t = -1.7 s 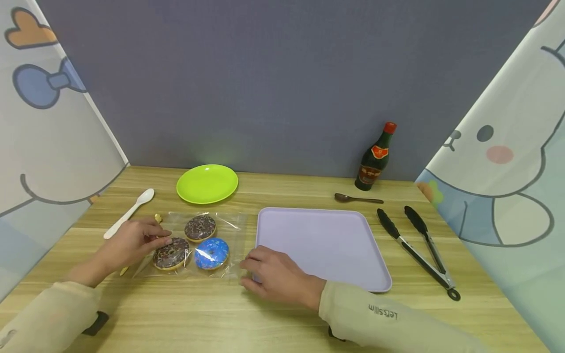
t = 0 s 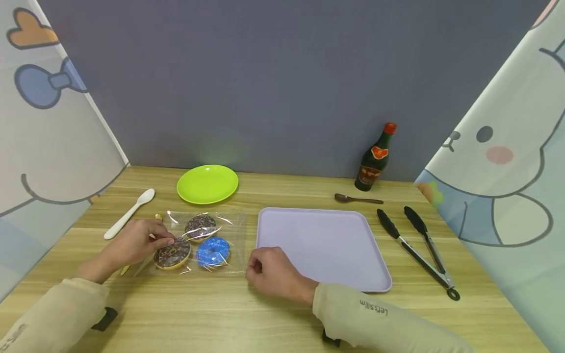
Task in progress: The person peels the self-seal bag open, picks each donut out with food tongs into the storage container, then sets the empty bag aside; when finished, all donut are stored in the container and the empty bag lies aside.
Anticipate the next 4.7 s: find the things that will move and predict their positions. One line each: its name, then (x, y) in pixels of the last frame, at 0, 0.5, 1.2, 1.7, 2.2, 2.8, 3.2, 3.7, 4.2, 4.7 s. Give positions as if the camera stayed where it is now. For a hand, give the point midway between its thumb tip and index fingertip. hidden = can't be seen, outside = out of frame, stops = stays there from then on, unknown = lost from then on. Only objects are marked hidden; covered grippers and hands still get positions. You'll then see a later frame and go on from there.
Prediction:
right hand: (249, 277) (243, 267) (239, 255) (254, 254) (246, 240) (241, 238) (252, 239) (249, 235) (238, 232) (247, 229)

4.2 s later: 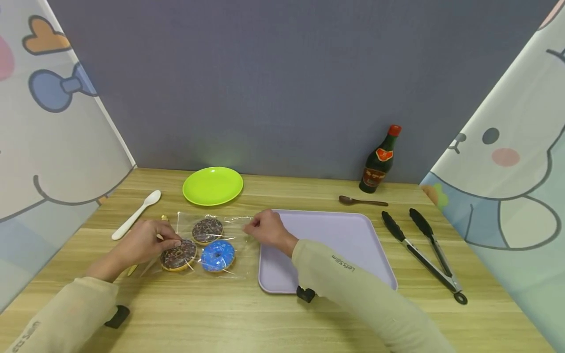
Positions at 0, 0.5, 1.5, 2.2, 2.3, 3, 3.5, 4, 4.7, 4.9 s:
black and steel food tongs: (426, 254) (426, 254) (426, 254) (426, 254) (426, 254) (426, 254) (426, 254) (426, 253) (424, 250) (420, 244)
right hand: (243, 233) (253, 230) (263, 231) (257, 250) (257, 250) (322, 250) (417, 251) (436, 258) (433, 257) (427, 251)

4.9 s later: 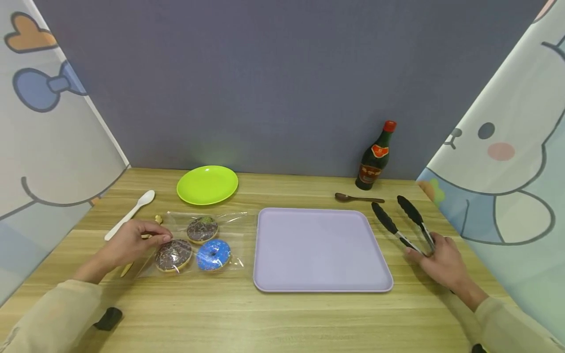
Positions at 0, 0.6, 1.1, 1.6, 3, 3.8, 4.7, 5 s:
blue frosted donut: (214, 256) (214, 256) (214, 256) (214, 256) (212, 259) (212, 259) (230, 248) (246, 244)
black and steel food tongs: (416, 241) (350, 245) (308, 251) (286, 251) (267, 251) (265, 252) (285, 247) (301, 247)
right hand: (423, 247) (363, 253) (319, 259) (296, 258) (277, 252) (276, 256) (296, 253) (312, 252)

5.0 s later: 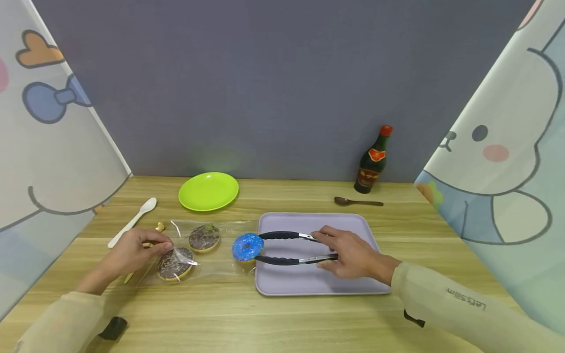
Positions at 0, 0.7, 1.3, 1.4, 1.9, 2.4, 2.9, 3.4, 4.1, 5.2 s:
blue frosted donut: (247, 247) (275, 237) (283, 235) stops
black and steel food tongs: (302, 248) (324, 245) (329, 245) (329, 245) (336, 249) (318, 264) (292, 255) (278, 250) (264, 252) (243, 251)
right hand: (313, 254) (337, 253) (343, 253) (343, 253) (349, 258) (330, 274) (304, 265) (289, 260) (274, 259) (249, 259)

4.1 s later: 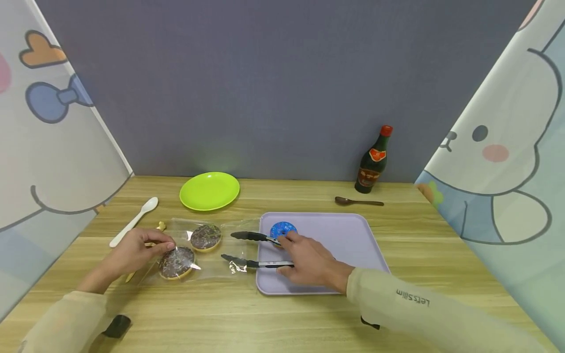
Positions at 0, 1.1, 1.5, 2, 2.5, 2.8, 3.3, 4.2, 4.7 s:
chocolate sprinkle donut: (206, 237) (206, 237) (205, 237) (203, 239) (217, 240) (228, 244) (240, 251) (288, 245) (312, 235)
black and steel food tongs: (266, 251) (244, 250) (243, 250) (242, 251) (258, 254) (270, 258) (287, 264) (335, 265) (355, 258)
right hand: (276, 259) (251, 258) (250, 259) (251, 260) (268, 261) (282, 267) (299, 276) (349, 280) (369, 272)

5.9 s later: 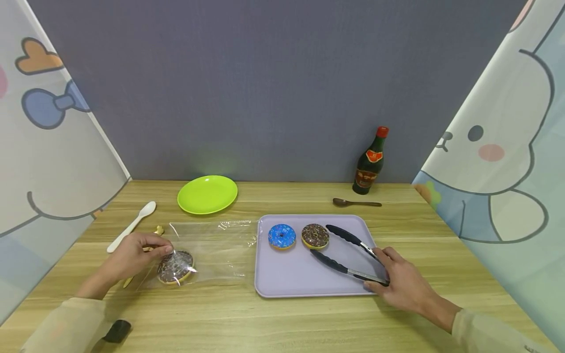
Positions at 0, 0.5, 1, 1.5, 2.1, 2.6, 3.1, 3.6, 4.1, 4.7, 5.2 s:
chocolate sprinkle donut: (176, 267) (176, 267) (176, 267) (176, 267) (176, 267) (176, 267) (176, 267) (176, 267) (176, 267) (174, 270) (187, 259)
black and steel food tongs: (356, 258) (350, 257) (320, 265) (298, 265) (266, 261) (247, 261) (237, 260) (233, 262) (231, 262) (229, 263) (240, 256)
right hand: (371, 272) (364, 271) (335, 277) (311, 274) (277, 268) (257, 266) (248, 264) (244, 266) (239, 266) (237, 267) (250, 261)

